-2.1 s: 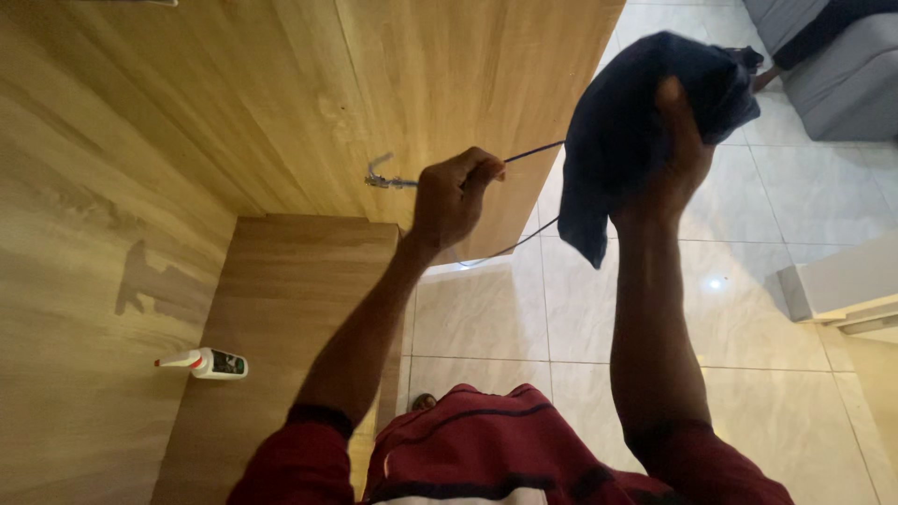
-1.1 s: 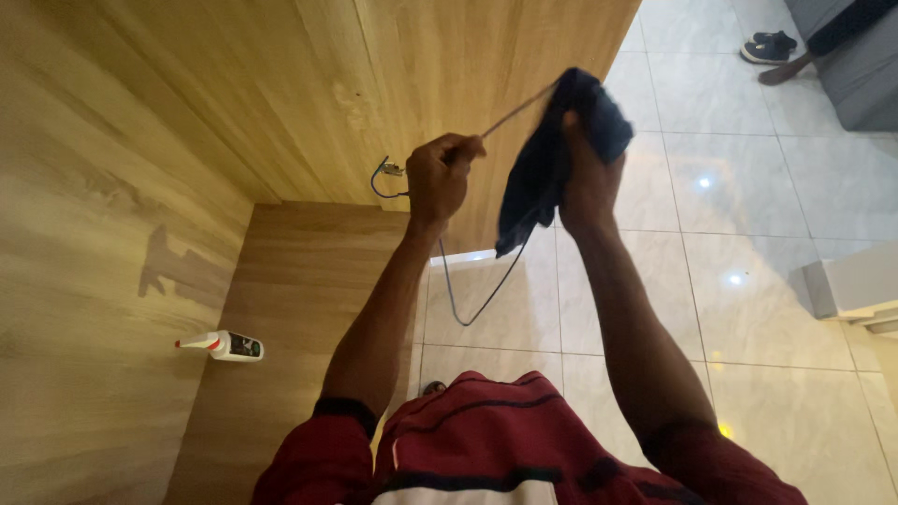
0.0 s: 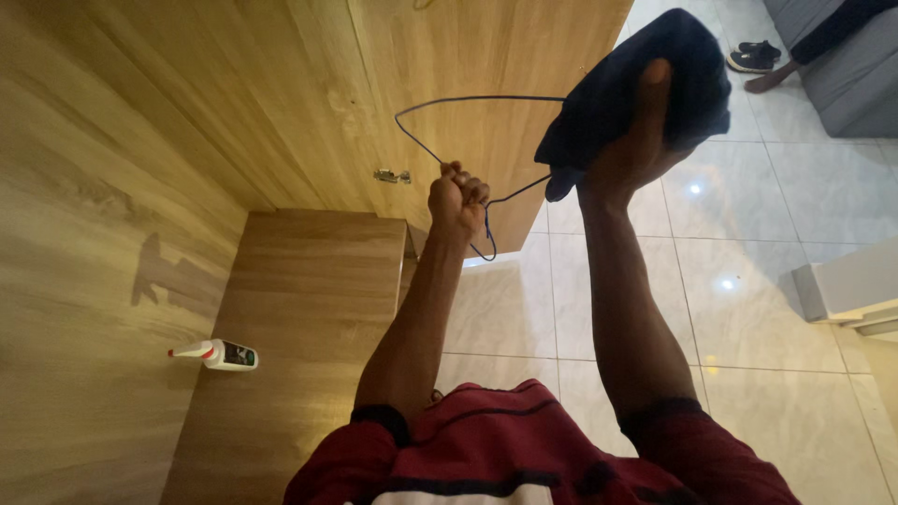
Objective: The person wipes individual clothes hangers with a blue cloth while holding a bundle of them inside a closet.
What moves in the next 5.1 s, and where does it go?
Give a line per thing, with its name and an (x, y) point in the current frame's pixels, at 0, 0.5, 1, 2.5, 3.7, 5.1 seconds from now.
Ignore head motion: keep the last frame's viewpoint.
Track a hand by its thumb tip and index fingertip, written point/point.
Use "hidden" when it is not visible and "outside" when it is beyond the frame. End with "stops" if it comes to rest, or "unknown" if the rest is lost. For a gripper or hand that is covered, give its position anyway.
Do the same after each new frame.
blue cloth: (638, 98) (572, 132) (651, 83) (614, 147) (84, 351) outside
blue wire hanger: (512, 143) (492, 142) (522, 112) (503, 192) hidden hidden
left hand: (453, 166)/(453, 163) (465, 165)/(466, 166) (484, 172)/(464, 182) (493, 143)/(496, 159) unknown
right hand: (660, 77)/(668, 72) (572, 116)/(588, 101) (696, 38)/(690, 36) (561, 123)/(562, 118) (83, 374)/(52, 310) outside

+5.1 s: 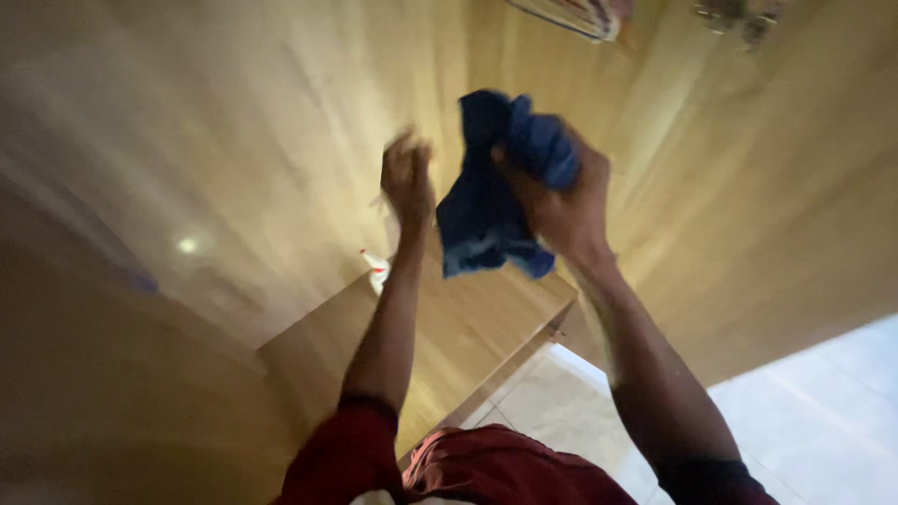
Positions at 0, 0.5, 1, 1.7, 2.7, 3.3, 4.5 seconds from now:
blue cloth: (498, 182) (666, 171) (653, 181) (710, 195) (672, 286) (796, 350) (853, 392)
blue wire hanger: hidden hidden hidden (547, 79) (647, 281) (686, 276) (812, 336)
right hand: (496, 157)/(511, 141) (670, 137)/(683, 128) (660, 149)/(671, 139) (733, 162)/(747, 145) (653, 273)/(658, 251) (782, 330)/(790, 324) (851, 328)/(857, 319)

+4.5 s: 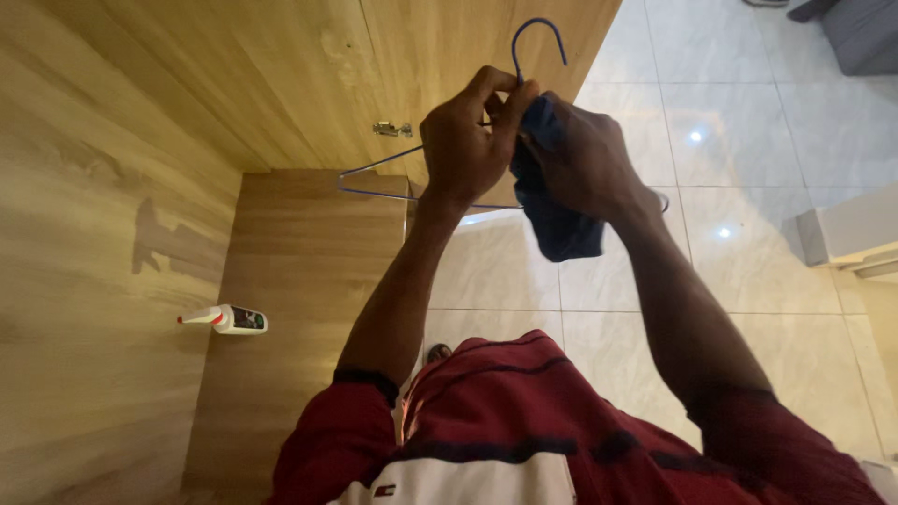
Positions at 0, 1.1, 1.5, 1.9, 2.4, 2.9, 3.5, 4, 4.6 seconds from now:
blue cloth: (554, 189) (663, 116) (600, 104) (587, 105) (514, 167) (627, 26) (518, 177) (608, 44) (535, 162)
blue wire hanger: (505, 168) (486, 141) (530, 114) (524, 111) (496, 45) (541, 120) (493, 49) (532, 120) (483, 31)
left hand: (525, 86)/(512, 91) (431, 82)/(431, 102) (428, 79)/(434, 91) (452, 64)/(479, 82) (400, 6)/(441, 8) (474, 59)/(501, 76) (410, 17)/(442, 20) (458, 78)/(485, 89) (397, 20)/(425, 9)
right hand: (527, 139)/(528, 126) (707, 69)/(689, 64) (662, 69)/(635, 57) (644, 55)/(630, 44) (545, 125)/(532, 116) outside (544, 135)/(535, 129) outside (562, 127)/(551, 124)

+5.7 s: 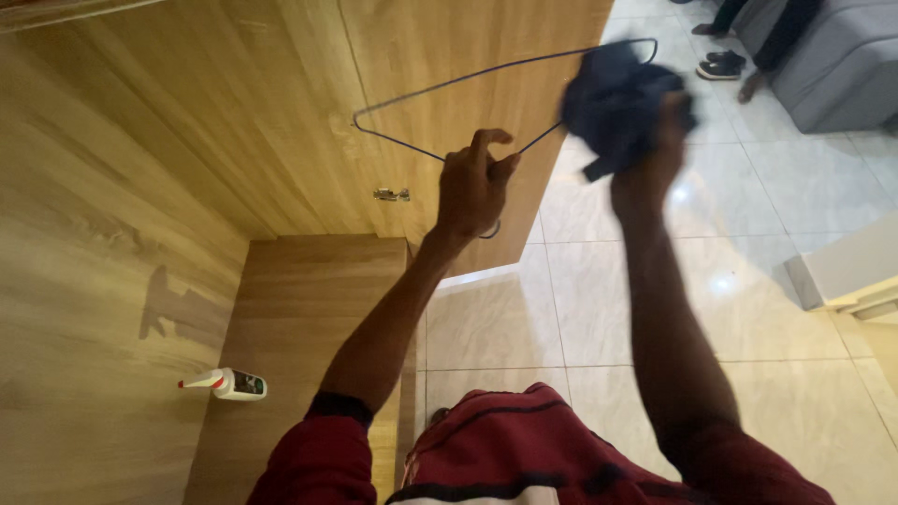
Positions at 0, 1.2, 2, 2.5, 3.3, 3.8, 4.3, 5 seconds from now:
blue cloth: (622, 105) (516, 152) (522, 151) (613, 75) (593, 93) (531, 177) (525, 178) (600, 145)
blue wire hanger: (502, 109) (496, 133) (493, 172) (511, 188) (509, 193) (493, 192) (516, 263) (484, 281)
left hand: (516, 161)/(504, 139) (517, 164)/(478, 123) (507, 195)/(509, 197) (520, 222)/(520, 220) (516, 223)/(514, 222) (508, 202)/(503, 209) (513, 224)/(507, 220) (522, 238)/(501, 242)
right hand: (674, 106)/(654, 86) (525, 149)/(514, 132) (546, 129)/(533, 127) (592, 66)/(590, 68) (588, 78)/(584, 76) (551, 151)/(547, 152) (529, 161)/(531, 148) (592, 137)/(586, 126)

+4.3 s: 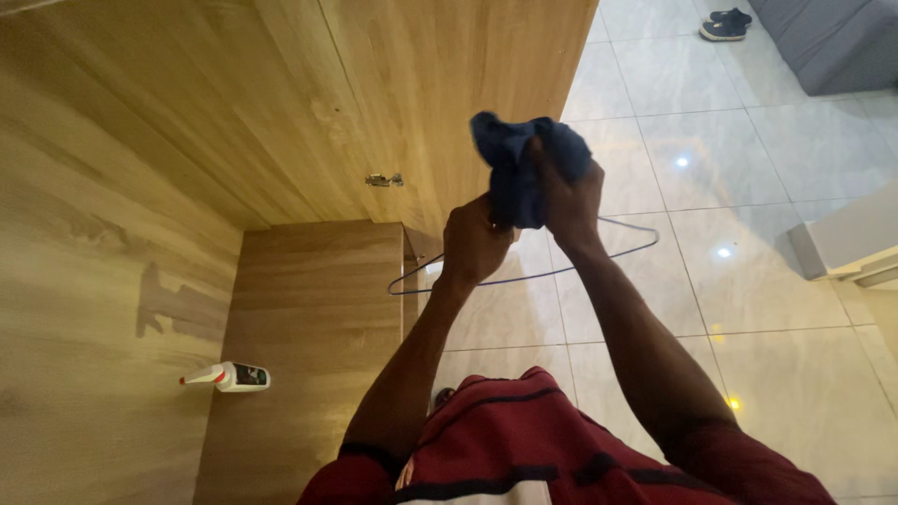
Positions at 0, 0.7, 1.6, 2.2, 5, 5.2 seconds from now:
blue cloth: (526, 166) (602, 129) (478, 213) (302, 250) (327, 142) (336, 137)
blue wire hanger: (519, 252) (487, 272) (446, 260) outside outside outside
left hand: (515, 213)/(509, 209) (525, 227)/(503, 232) (443, 200)/(431, 201) outside outside outside
right hand: (530, 148)/(532, 134) (594, 121)/(588, 109) (478, 237)/(486, 214) (286, 277)/(284, 263) (312, 155)/(313, 137) (321, 150)/(318, 132)

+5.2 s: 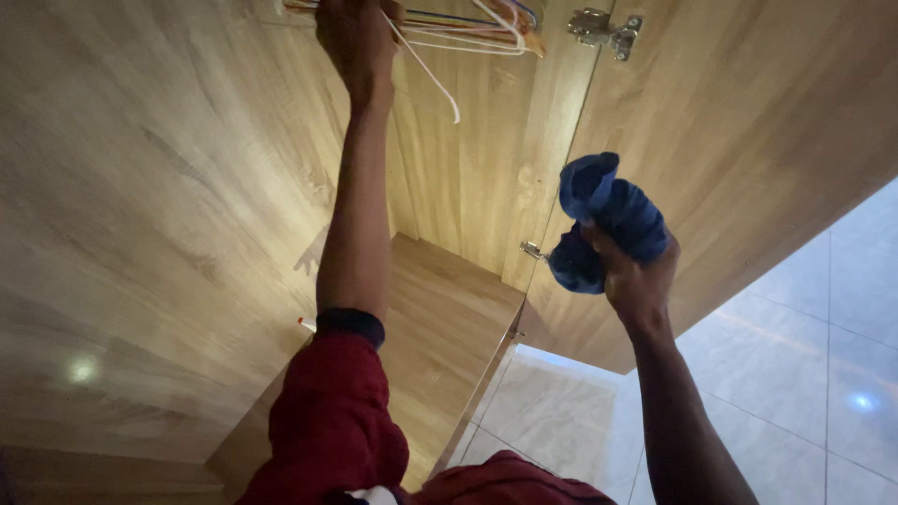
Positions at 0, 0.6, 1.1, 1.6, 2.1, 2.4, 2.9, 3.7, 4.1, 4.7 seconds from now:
blue cloth: (606, 222) (613, 228) (615, 238) (605, 244) (577, 250) (554, 260) (619, 292) (733, 292) (835, 280) (749, 259)
white wire hanger: (386, 49) (406, 120) (382, 72) (351, 95) (413, 315) (494, 293) (592, 298) (603, 287) (628, 284) (641, 271)
left hand: outside/(367, 3) (395, 41)/(408, 51) (342, 17)/(353, 26) (325, 26)/(327, 25) (399, 255)/(389, 242) (468, 281)/(478, 273) (573, 286)/(575, 287) (573, 260)/(586, 262) (566, 259)/(579, 249) (577, 259)/(591, 250)
right hand: (588, 225)/(594, 210) (598, 230)/(604, 217) (601, 238)/(611, 222) (592, 242)/(604, 227) (560, 254)/(569, 239) (549, 275)/(565, 250) (613, 317)/(618, 261) (714, 308)/(729, 276) (842, 265)/(843, 258) (790, 259)/(769, 234)

